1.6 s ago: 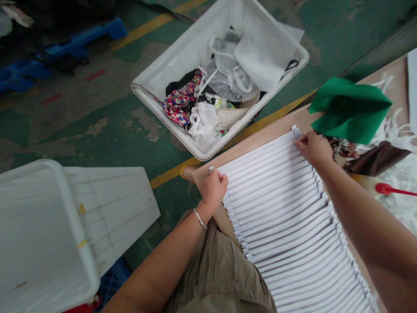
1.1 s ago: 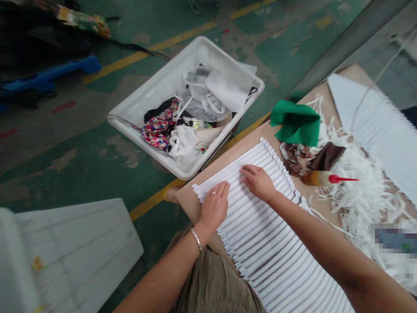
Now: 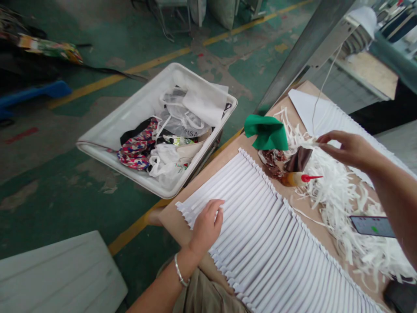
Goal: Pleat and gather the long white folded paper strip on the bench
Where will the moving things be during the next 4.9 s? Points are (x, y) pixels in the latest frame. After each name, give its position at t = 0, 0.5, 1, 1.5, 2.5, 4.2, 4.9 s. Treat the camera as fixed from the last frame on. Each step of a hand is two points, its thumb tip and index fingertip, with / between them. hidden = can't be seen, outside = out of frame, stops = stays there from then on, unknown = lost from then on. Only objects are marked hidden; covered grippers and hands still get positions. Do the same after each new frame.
long white pleated paper strip: (274, 243) (274, 243) (274, 243) (266, 234) (266, 237) (269, 242) (269, 242)
thin white fabric strip: (311, 142) (228, 215) (219, 187) (221, 180) (219, 179) hidden hidden
thin white fabric strip: hidden hidden hidden hidden hidden (309, 160) (219, 195)
left hand: (221, 210)/(226, 203) (226, 217)/(227, 222) (190, 210)/(189, 215) (189, 205)/(191, 210) (188, 204)/(188, 210) (236, 202)/(242, 192) (190, 214)/(190, 220)
right hand: (318, 148)/(317, 149) (233, 213)/(237, 215) (242, 172)/(247, 172) (245, 161)/(248, 162) (242, 158)/(246, 158) (301, 168)/(301, 173) (240, 182)/(247, 182)

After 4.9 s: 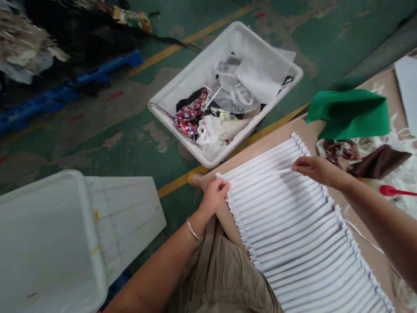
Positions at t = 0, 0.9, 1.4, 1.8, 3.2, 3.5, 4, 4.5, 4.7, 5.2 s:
long white pleated paper strip: (293, 235) (298, 229) (295, 232) (295, 231) (297, 224) (298, 223) (296, 224) (294, 225) stops
thin white fabric strip: (262, 177) (259, 158) (258, 157) (258, 157) hidden hidden hidden hidden hidden hidden
left hand: (230, 185)/(228, 190) (224, 174)/(225, 179) (224, 172)/(224, 178) (225, 173)/(223, 177) (220, 178)/(223, 176) (220, 177)/(222, 176) (222, 176)/(228, 172) (224, 176)/(228, 174) (221, 177)/(224, 176) (222, 182)/(225, 182)
right hand: (291, 169)/(297, 172) (290, 144)/(293, 144) (289, 142)/(291, 143) (290, 141)/(295, 140) (232, 178)/(237, 174) (233, 178)/(236, 176) (232, 182)/(231, 168) (232, 182)/(231, 170) (233, 182)/(235, 178) (226, 180)/(230, 181)

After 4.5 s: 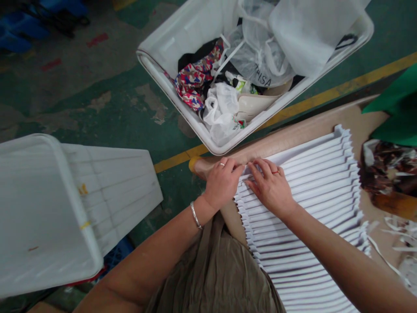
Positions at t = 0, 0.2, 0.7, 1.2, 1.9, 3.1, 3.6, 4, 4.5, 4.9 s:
long white pleated paper strip: (303, 228) (304, 229) (303, 233) (305, 234) (317, 235) (315, 229) (315, 228) stops
left hand: (240, 173)/(244, 169) (236, 172)/(238, 171) (236, 179)/(239, 178) (233, 177)/(238, 173) (247, 173)/(250, 174) (255, 167)/(253, 175) (263, 170)/(263, 176) (260, 167)/(260, 172) (248, 170)/(245, 177) (246, 169)/(242, 176)
right hand: (249, 181)/(249, 165) (252, 183)/(254, 176) (243, 177)/(246, 178) (251, 180)/(251, 184) (264, 184)/(264, 184) (284, 160)/(282, 164) (284, 160)/(280, 156) (285, 161)/(283, 155) (285, 163)/(276, 157) (284, 165)/(274, 158)

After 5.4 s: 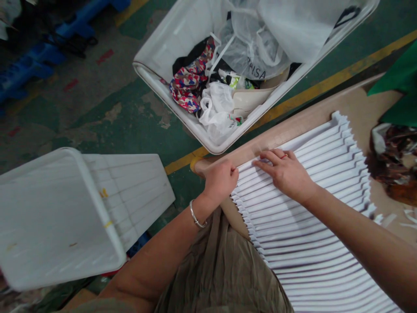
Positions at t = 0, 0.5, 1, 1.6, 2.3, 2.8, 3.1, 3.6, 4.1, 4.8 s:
long white pleated paper strip: (313, 222) (315, 222) (331, 298) stops
left hand: (236, 170)/(235, 174) (231, 170)/(232, 175) (238, 181)/(241, 169) (249, 197)/(256, 177) (313, 227)/(323, 198) outside/(326, 304) outside outside outside outside
right hand: (270, 168)/(254, 163) (269, 169)/(254, 164) (263, 175)/(260, 157) (307, 178)/(328, 153) outside outside outside outside unknown

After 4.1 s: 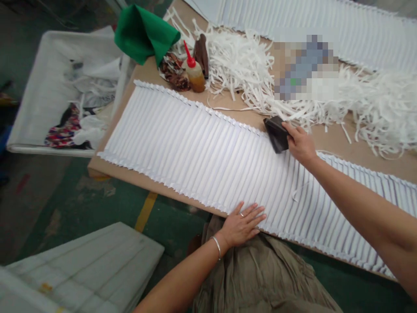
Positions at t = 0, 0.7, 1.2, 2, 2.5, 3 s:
black pressing tool: (250, 203) (243, 204) (219, 201) (217, 140) (199, 125) (179, 115)
left hand: (256, 229)/(261, 213) (239, 197)/(241, 188) (221, 202)/(207, 192) (203, 195)/(187, 188) (183, 187)/(168, 178) (163, 177)/(147, 169)

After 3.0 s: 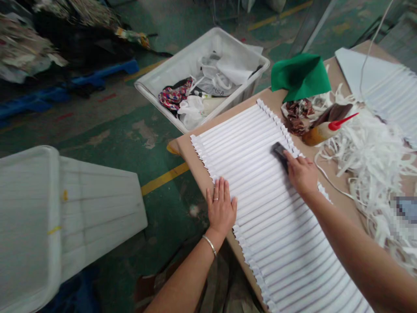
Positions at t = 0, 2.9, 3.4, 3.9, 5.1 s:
black pressing tool: (280, 154) (322, 288) stops
smartphone: (407, 210) (407, 210) (411, 200) outside outside
left hand: (234, 200)/(227, 183) (198, 184)/(189, 162) unknown

